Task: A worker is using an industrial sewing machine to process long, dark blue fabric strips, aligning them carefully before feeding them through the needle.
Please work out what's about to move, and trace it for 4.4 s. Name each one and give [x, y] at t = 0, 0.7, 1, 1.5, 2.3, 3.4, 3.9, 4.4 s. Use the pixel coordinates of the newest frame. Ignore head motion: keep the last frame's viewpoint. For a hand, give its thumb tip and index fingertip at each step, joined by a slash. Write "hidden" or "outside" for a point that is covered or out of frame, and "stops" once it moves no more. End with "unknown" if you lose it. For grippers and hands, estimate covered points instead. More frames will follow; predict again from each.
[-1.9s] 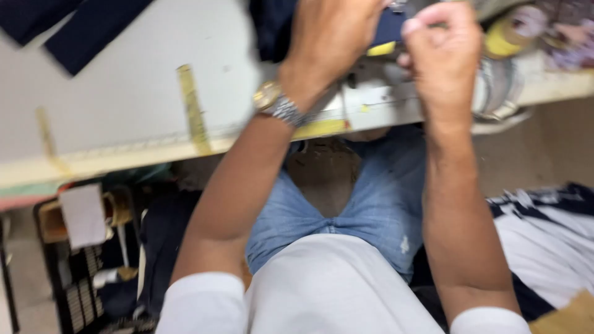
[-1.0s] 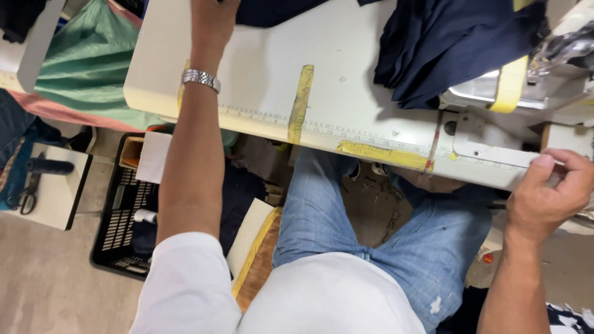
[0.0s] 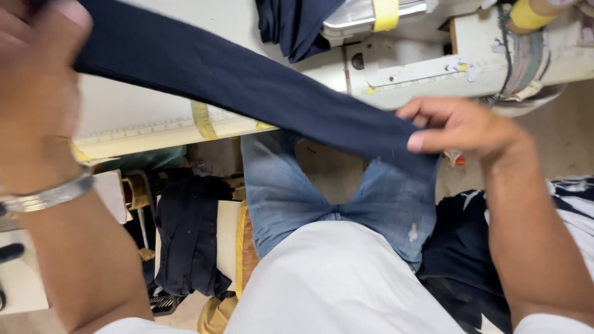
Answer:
stack of navy fabric strips: [255, 85] [289, 82] stops
navy fabric strip: hidden hidden [294, 80] [299, 80] [357, 130] [377, 101] [346, 56] [312, 6]
left hand: [106, 26]/outside [398, 98]/[402, 81] [411, 79]/[412, 79] [377, 94]/[384, 59] [375, 108]/[372, 109] [382, 69]/[384, 60] unknown
right hand: [407, 145]/[391, 130] [456, 54]/[461, 41] [481, 86]/[481, 78] [417, 58]/[425, 84] [384, 107]/[381, 109] [411, 66]/[400, 69] [423, 5]/outside [434, 25]/[441, 23]

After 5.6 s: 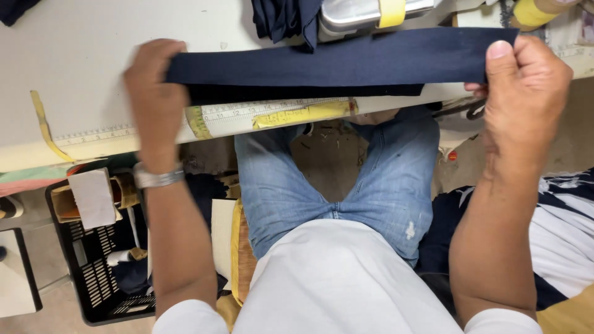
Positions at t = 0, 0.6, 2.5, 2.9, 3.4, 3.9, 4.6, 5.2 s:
navy fabric strip: [339, 61] [368, 125] hidden hidden hidden hidden hidden hidden
navy fabric strip: hidden hidden hidden hidden [293, 77] [281, 69] [374, 127] [394, 56]
left hand: [171, 90]/[186, 47] [383, 104]/[379, 104] unknown
right hand: [493, 40]/[490, 73] [394, 101]/[387, 99] [456, 40]/[462, 38] [480, 70]/[481, 73] [422, 66]/[416, 80] [463, 55]/[463, 75] [394, 105]/[386, 101] [434, 14]/[437, 11]

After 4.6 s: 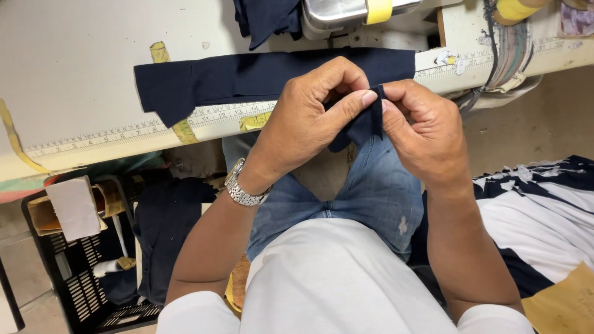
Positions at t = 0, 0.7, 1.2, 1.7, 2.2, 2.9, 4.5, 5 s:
navy fabric strip: [362, 125] [379, 51] outside outside hidden hidden hidden hidden
navy fabric strip: hidden hidden hidden hidden [276, 78] [251, 93] [388, 29] outside
left hand: [374, 95]/[364, 102] [380, 5]/[384, 3] outside [386, 52]/[392, 55] [396, 77]/[395, 81] [68, 111]/[32, 100] [394, 5]/[395, 2] outside
right hand: [381, 101]/[372, 98] [417, 7]/[420, 4] outside [461, 63]/[468, 60] [461, 63]/[445, 73] [455, 68]/[450, 67] [417, 12]/[422, 7] outside

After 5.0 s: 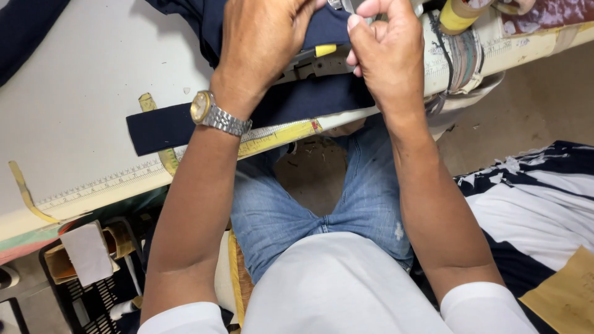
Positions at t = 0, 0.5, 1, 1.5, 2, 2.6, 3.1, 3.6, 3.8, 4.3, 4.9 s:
navy fabric strip: hidden hidden hidden [255, 107] [251, 98] [337, 139] [327, 135] [331, 64] [328, 41] [299, 5] [267, 42]
right hand: [353, 19]/[361, 18] [364, 35]/[369, 33] [407, 79]/[407, 78] [359, 84]/[372, 103] [406, 60]/[412, 53] [342, 121]/[334, 120] [337, 138]/[329, 130] [354, 44]/[357, 39] [353, 41]/[361, 28] [345, 12]/[358, 18] [406, 78]/[408, 80]

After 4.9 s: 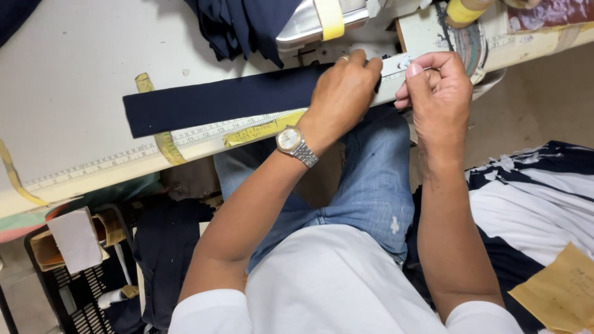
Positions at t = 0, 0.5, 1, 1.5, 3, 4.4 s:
navy fabric strip: hidden [255, 96] [261, 79] [338, 129] [322, 4] [254, 39]
left hand: [366, 82]/[367, 74] [365, 82]/[367, 86] [98, 100]/[79, 86] [333, 107]/[332, 105] outside [352, 82]/[353, 86]
right hand: [411, 64]/[413, 66] [390, 73]/[386, 88] [409, 42]/[408, 55] [342, 106]/[333, 106] outside [396, 54]/[378, 68]

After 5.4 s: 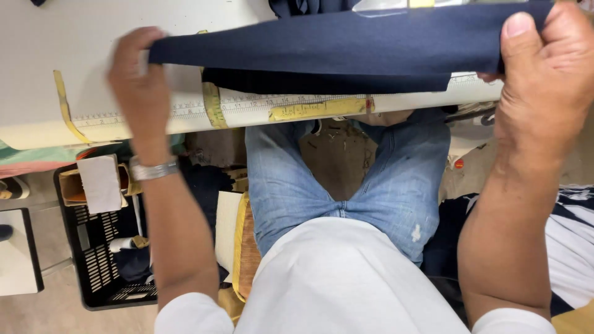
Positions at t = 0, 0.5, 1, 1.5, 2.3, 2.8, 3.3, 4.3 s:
navy fabric strip: [348, 45] [404, 123] [402, 132] [401, 123] outside outside outside hidden
navy fabric strip: hidden hidden hidden hidden hidden [346, 69] [387, 68] [387, 137]
left hand: [158, 61]/[166, 32] [392, 108]/[405, 106] [415, 110]/[404, 116] [410, 105]/[399, 86] outside [428, 14]/[405, 0] [196, 73]/[212, 54] [404, 117]/[398, 122]
right hand: [507, 17]/[517, 49] [402, 104]/[405, 104] [416, 115]/[406, 109] [419, 106]/[406, 98] outside [453, 45]/[467, 44] outside [407, 121]/[402, 118]

